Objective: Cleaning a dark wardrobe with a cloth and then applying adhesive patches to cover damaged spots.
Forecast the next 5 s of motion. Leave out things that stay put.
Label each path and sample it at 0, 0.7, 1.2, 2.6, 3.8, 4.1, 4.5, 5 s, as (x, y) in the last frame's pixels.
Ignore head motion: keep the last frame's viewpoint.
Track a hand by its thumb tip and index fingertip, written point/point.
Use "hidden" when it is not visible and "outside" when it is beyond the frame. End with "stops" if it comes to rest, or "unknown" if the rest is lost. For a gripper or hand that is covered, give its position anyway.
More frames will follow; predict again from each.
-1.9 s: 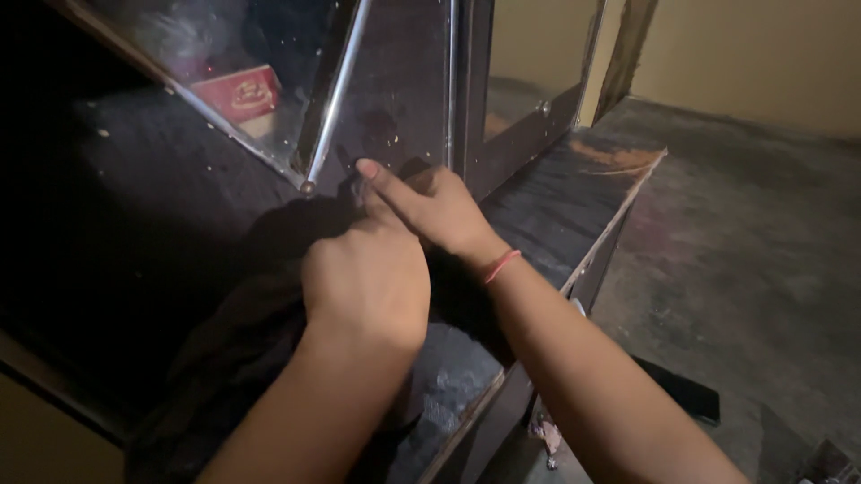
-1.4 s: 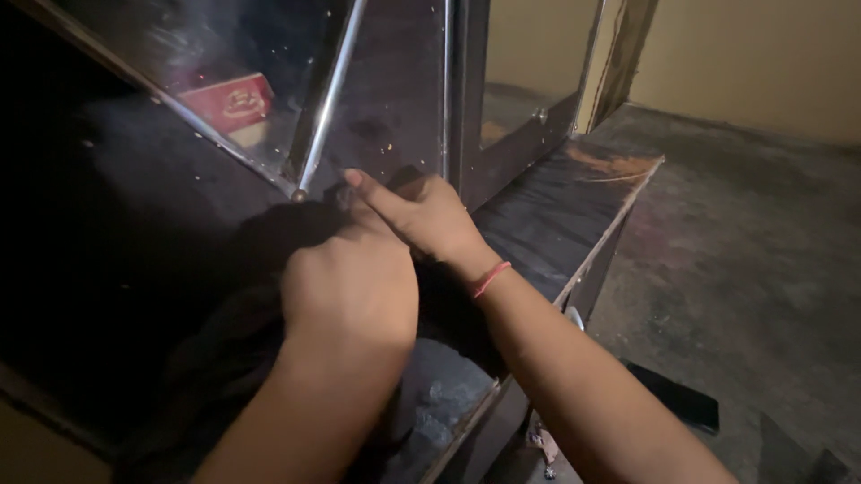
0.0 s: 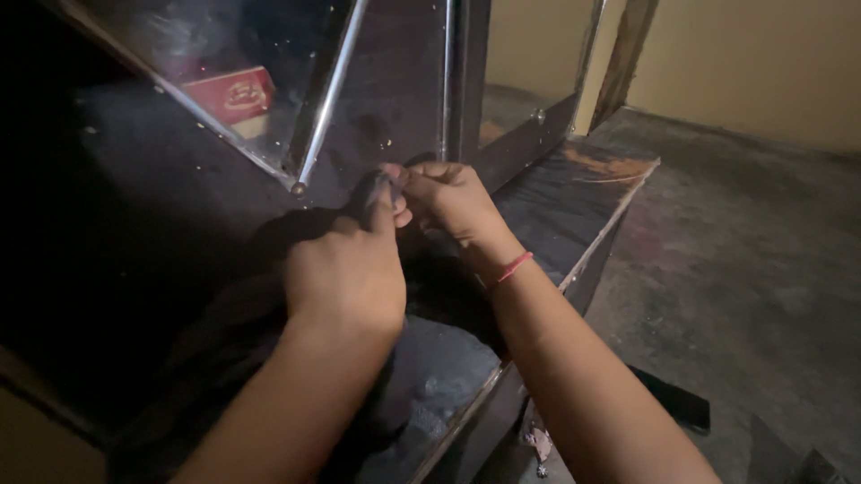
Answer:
dark purple-grey cloth: (242, 343) (255, 335) (255, 322) (288, 321) (283, 317) (278, 321) (233, 311) (208, 368)
left hand: (380, 256)/(369, 182) (386, 253)/(373, 184) (390, 256)/(384, 185) (425, 228)/(415, 172) (423, 242)/(420, 247) (422, 245)/(420, 256) (357, 317)/(315, 266) (348, 309)/(313, 257)
right hand: (395, 169)/(397, 196) (395, 168)/(395, 197) (401, 183)/(404, 218) (440, 161)/(417, 188) (414, 189)/(408, 192) (414, 187)/(406, 193) (371, 233)/(389, 268) (341, 264)/(349, 274)

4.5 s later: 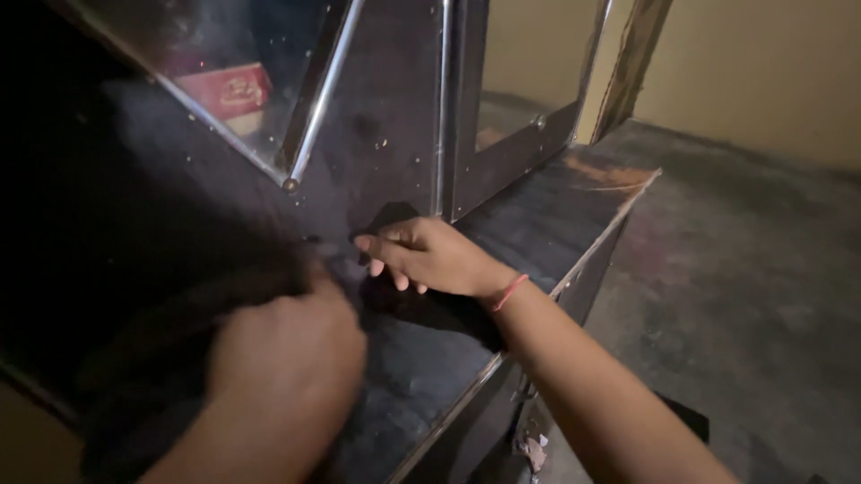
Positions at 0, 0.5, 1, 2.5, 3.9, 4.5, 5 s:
dark purple-grey cloth: (222, 316) (194, 373) (206, 385) (202, 377) (189, 379) (189, 374) (176, 371)
left hand: (346, 324)/(306, 272) (338, 316)/(304, 263) (357, 319)/(322, 281) (367, 329)/(337, 346) (368, 323)/(337, 339) (367, 323)/(335, 337) (353, 348)/(333, 309)
right hand: (363, 241)/(381, 275) (331, 270)/(340, 281) (303, 254)/(328, 296) (310, 274)/(306, 267) (311, 272)/(302, 269) (301, 267)/(305, 283) (353, 273)/(355, 315)

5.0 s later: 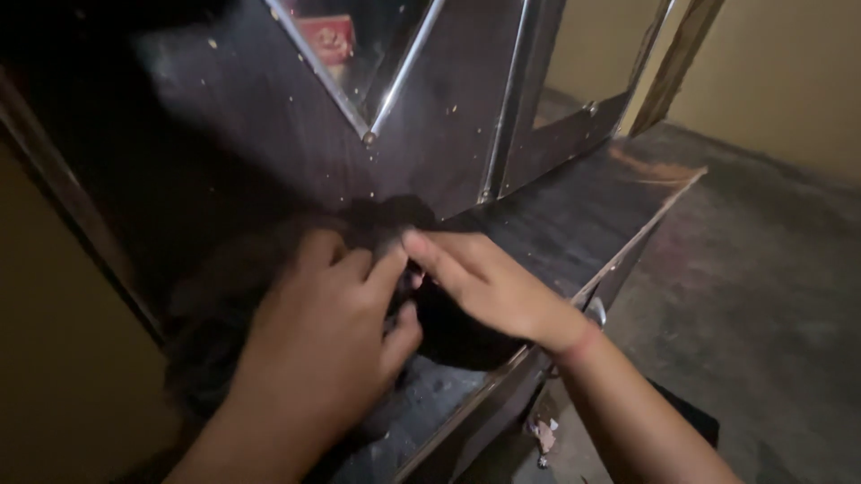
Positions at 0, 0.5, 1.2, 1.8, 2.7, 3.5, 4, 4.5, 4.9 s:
dark purple-grey cloth: (242, 309) (299, 322) (401, 364) (410, 448) (411, 367) (465, 393) (530, 335) (551, 273) (546, 332)
left hand: (407, 311)/(389, 272) (492, 363)/(492, 329) outside/(477, 477) outside/(488, 467) outside/(392, 446) outside/(472, 462) (521, 423)/(479, 365) outside/(489, 387) outside/(495, 367)
right hand: (417, 237)/(408, 281) (473, 240)/(427, 248) (508, 420)/(478, 390) (489, 426)/(467, 399) (407, 436)/(404, 404) (551, 462)/(514, 425) (543, 407)/(518, 394) (621, 280)/(610, 277) (545, 404)/(528, 394)

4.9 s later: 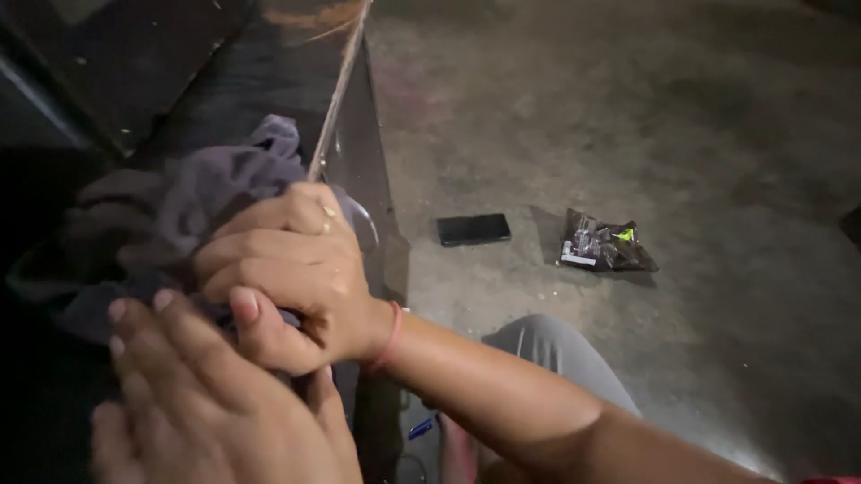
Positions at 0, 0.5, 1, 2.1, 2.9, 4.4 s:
dark purple-grey cloth: (175, 215) (171, 162) (176, 225) (160, 199) (92, 231) (112, 189)
left hand: (319, 379)/(157, 296) (322, 432)/(180, 353) (332, 389)/(187, 287) (318, 381)/(178, 274) (287, 376)/(107, 274) (245, 304)/(113, 267)
right hand: (229, 291)/(219, 293) (270, 112)/(258, 124) (258, 265)/(233, 267) (271, 134)/(256, 154) (215, 216)/(202, 223) (193, 290)/(194, 305)

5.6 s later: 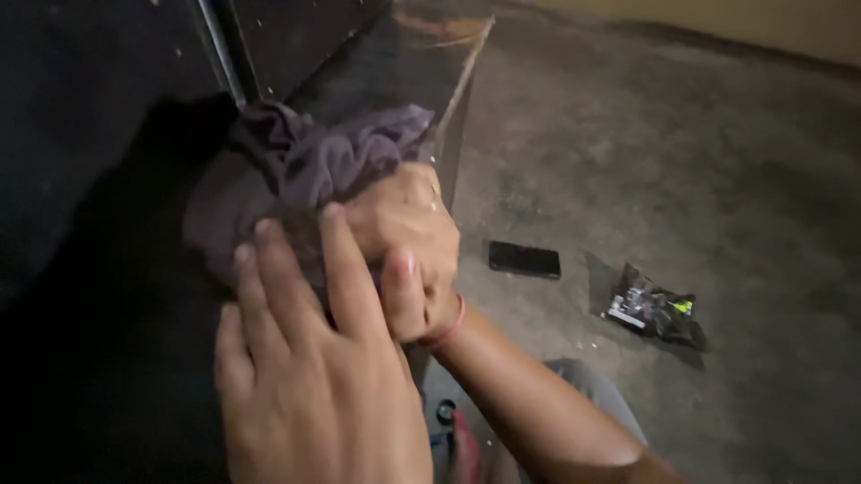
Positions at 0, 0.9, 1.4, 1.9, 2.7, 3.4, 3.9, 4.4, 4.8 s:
dark purple-grey cloth: (296, 181) outside outside outside outside outside outside outside outside
left hand: (388, 273)/(322, 208) outside outside unknown
right hand: (387, 281)/(342, 264) outside outside outside outside outside outside outside outside

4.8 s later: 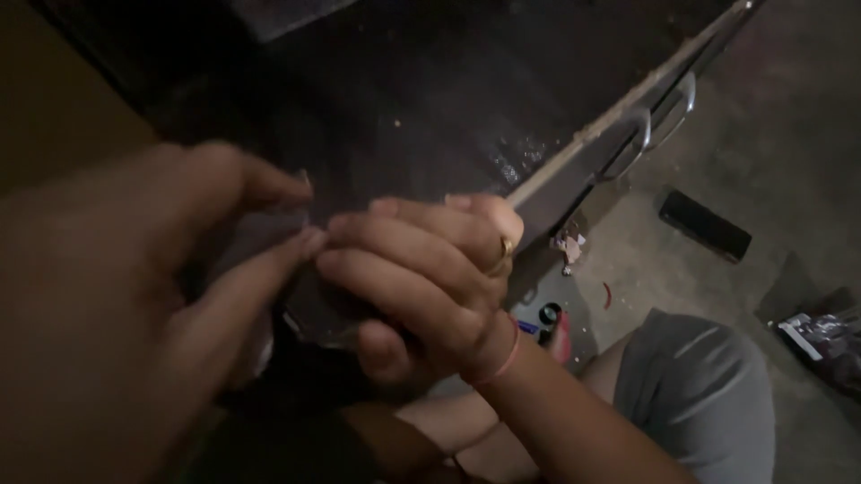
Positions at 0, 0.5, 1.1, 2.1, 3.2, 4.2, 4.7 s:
dark purple-grey cloth: (242, 269) (199, 181) (222, 192) (202, 172) (155, 140) (106, 146) (100, 139)
left hand: (288, 229)/(268, 173) (282, 208)/(266, 186) (293, 217)/(269, 187) (279, 179)/(265, 156) (194, 163)/(235, 137) (155, 165)/(197, 123) (148, 165)/(199, 135)
right hand: (374, 323)/(332, 253) (351, 316)/(355, 276) (346, 324)/(345, 285) (343, 317)/(345, 276) (350, 124)/(292, 69) (180, 208)/(184, 144) (266, 193)/(228, 159)

